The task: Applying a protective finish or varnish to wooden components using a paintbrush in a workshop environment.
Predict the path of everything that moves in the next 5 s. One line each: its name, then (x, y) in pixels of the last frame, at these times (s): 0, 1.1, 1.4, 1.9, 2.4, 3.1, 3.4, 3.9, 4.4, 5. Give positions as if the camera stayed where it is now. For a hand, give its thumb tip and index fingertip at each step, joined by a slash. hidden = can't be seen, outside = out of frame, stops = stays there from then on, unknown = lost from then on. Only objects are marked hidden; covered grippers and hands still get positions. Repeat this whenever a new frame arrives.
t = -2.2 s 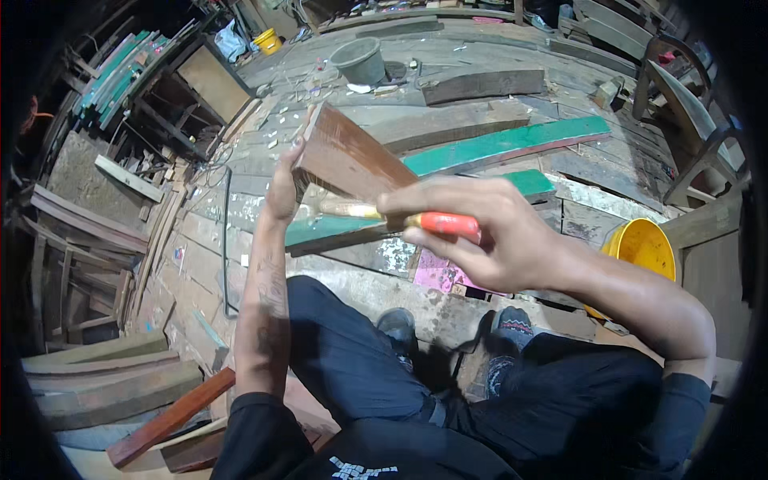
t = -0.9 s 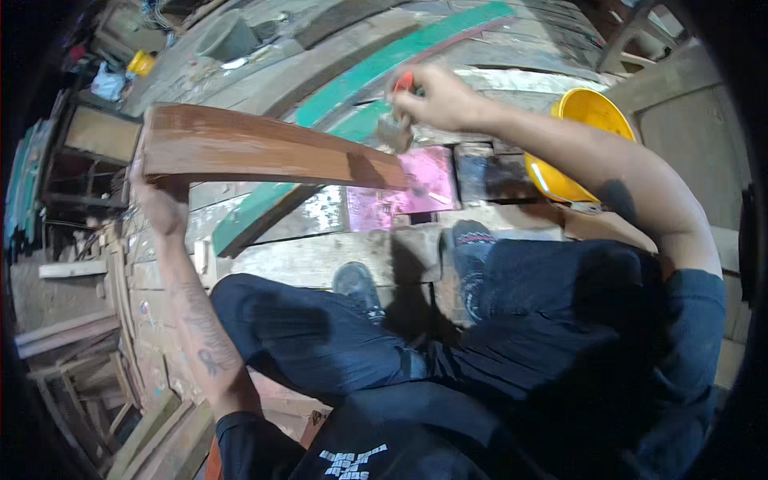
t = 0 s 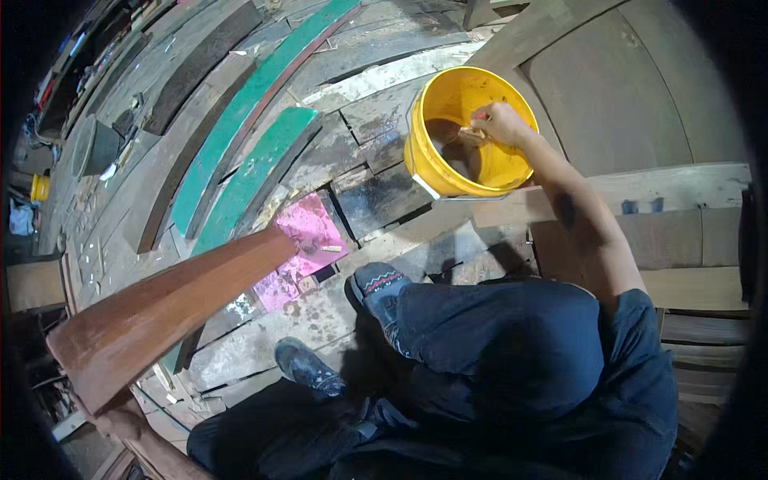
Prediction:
reddish-brown wooden plank: (168, 306) (170, 341) (166, 349) (149, 349) (140, 380) (144, 379) (173, 358) (146, 362) (154, 365) (161, 353)
paintbrush with red-tipped handle: (476, 132) (470, 107) (483, 118) (477, 61) (104, 267) (146, 332) (124, 362) (136, 356) (223, 279) (100, 393)
left hand: (67, 400)/(65, 371) (119, 427)/(96, 408) (121, 429)/(100, 404) (118, 406)/(98, 377) (121, 436)/(88, 377) (123, 436)/(95, 382) (116, 425)/(97, 389) (108, 422)/(108, 389) (112, 426)/(109, 396) (110, 423)/(114, 405)
right hand: (472, 124)/(477, 122) (492, 103)/(495, 99) (501, 112)/(499, 107) (503, 57)/(508, 57) (110, 253)/(144, 217) (148, 325)/(176, 275) (131, 349)/(149, 301) (138, 334)/(136, 287) (225, 274)/(236, 239) (107, 368)/(118, 323)

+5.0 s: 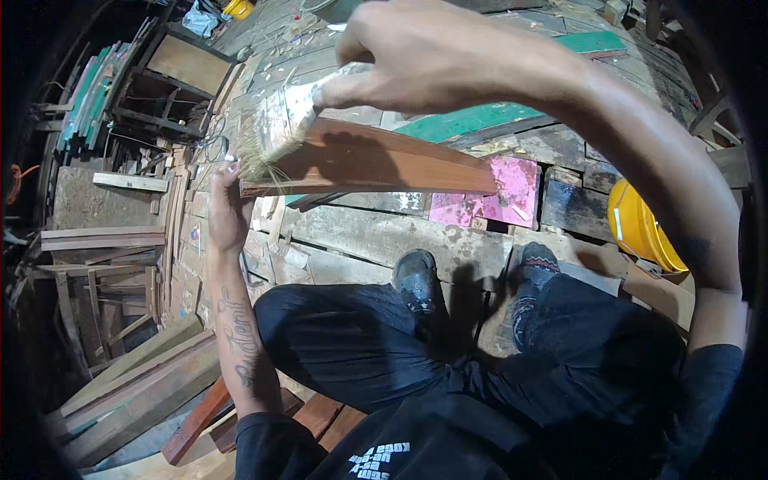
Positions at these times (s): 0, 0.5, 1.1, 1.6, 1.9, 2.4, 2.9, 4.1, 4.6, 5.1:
reddish-brown wooden plank: (354, 158) (345, 155) (360, 164) (355, 166) (333, 158) (341, 158) (340, 153) (364, 160) (345, 151) (349, 152)
paintbrush with red-tipped handle: (300, 108) (471, 155) (321, 127) (322, 131) (398, 129) (370, 71) (352, 49) (336, 110) (473, 154) (483, 161)
left hand: (228, 165)/(249, 159) (231, 163)/(248, 142) (232, 162)/(248, 140) (233, 163)/(257, 140) (237, 162)/(259, 136) (244, 163)/(264, 135) (239, 158)/(264, 132) (235, 159)/(259, 132) (217, 159)/(244, 144) (211, 157)/(239, 137)
right hand: (352, 94)/(403, 81) (492, 148)/(507, 135) (352, 102)/(437, 83) (370, 124)/(411, 100) (432, 120)/(454, 107) (404, 67)/(425, 62) (384, 49)/(410, 56) (380, 105)/(394, 90) (498, 159)/(506, 145) (502, 155)/(516, 148)

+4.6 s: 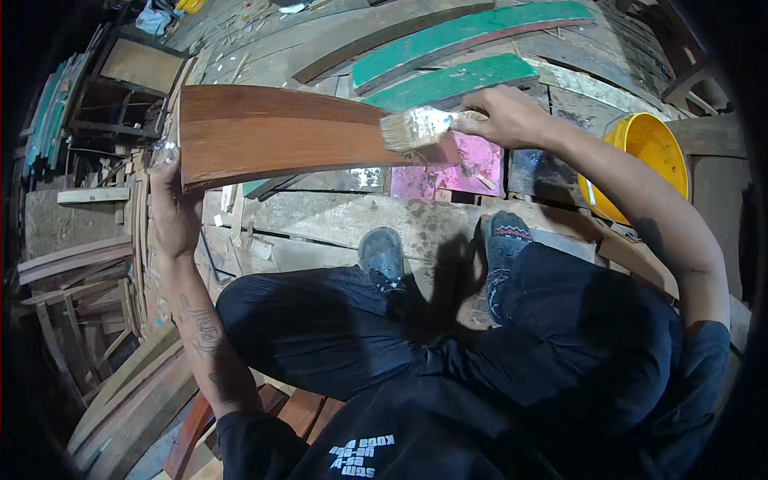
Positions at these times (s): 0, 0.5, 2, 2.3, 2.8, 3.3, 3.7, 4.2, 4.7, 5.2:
reddish-brown wooden plank: (294, 132) (299, 133) (308, 149) (303, 148) (299, 148) (308, 146) (308, 143) (302, 143) (307, 140) (301, 133)
paintbrush with red-tipped handle: (432, 124) (443, 130) (432, 103) (481, 142) (419, 96) (509, 150) (476, 116) (500, 138) (489, 138) (416, 29)
left hand: (162, 158)/(189, 138) (155, 158)/(184, 132) (158, 183)/(156, 127) (158, 183)/(158, 129) (154, 179)/(154, 125) (154, 175)/(154, 128) (148, 172)/(146, 127) (148, 173)/(146, 129) (152, 169)/(151, 123) (178, 169)/(181, 107)
right hand: (459, 126)/(467, 113) (463, 122)/(478, 114) (483, 115)/(466, 97) (521, 150)/(511, 134) (480, 108)/(461, 86) (537, 158)/(528, 148) (509, 136)/(500, 120) (525, 149)/(519, 139) (520, 147)/(515, 137) (501, 56)/(493, 21)

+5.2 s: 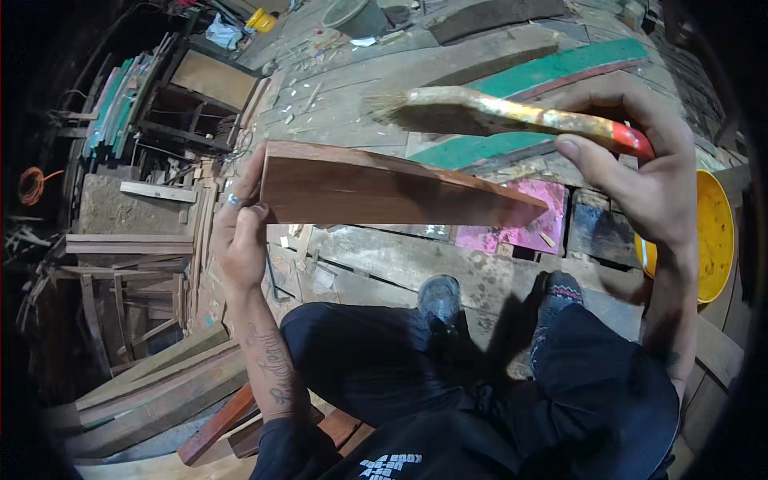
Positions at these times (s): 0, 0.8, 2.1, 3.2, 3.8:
paintbrush with red-tipped handle: (492, 113) (364, 125) (405, 106) (443, 145) (438, 142)
left hand: (257, 209)/(261, 149) (269, 206)/(272, 147) (268, 198)/(273, 144) (270, 197)/(272, 141) (276, 203)/(280, 148)
right hand: (569, 146)/(564, 108) (427, 211)/(407, 113) (466, 104)/(460, 64) (476, 156)/(476, 126) (475, 171)/(479, 135)

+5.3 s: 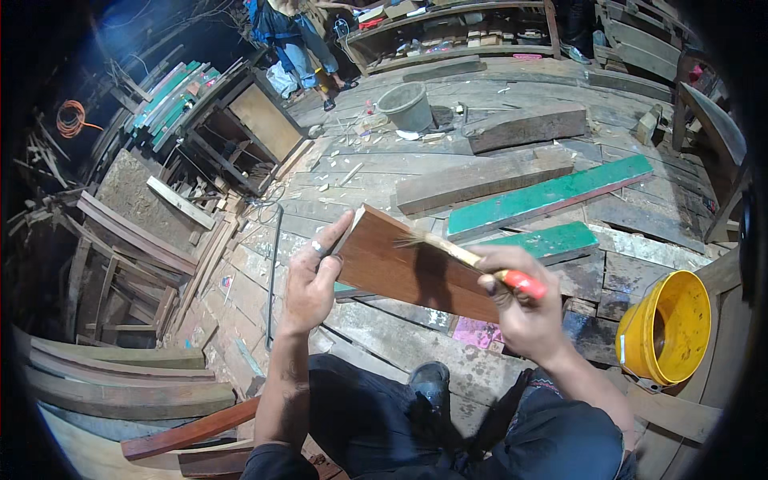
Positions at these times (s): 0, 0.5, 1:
paintbrush with red-tipped handle: (468, 258) (471, 269) (499, 261)
right hand: (487, 275)/(490, 265) (491, 290)/(496, 275) (505, 278)/(506, 265)

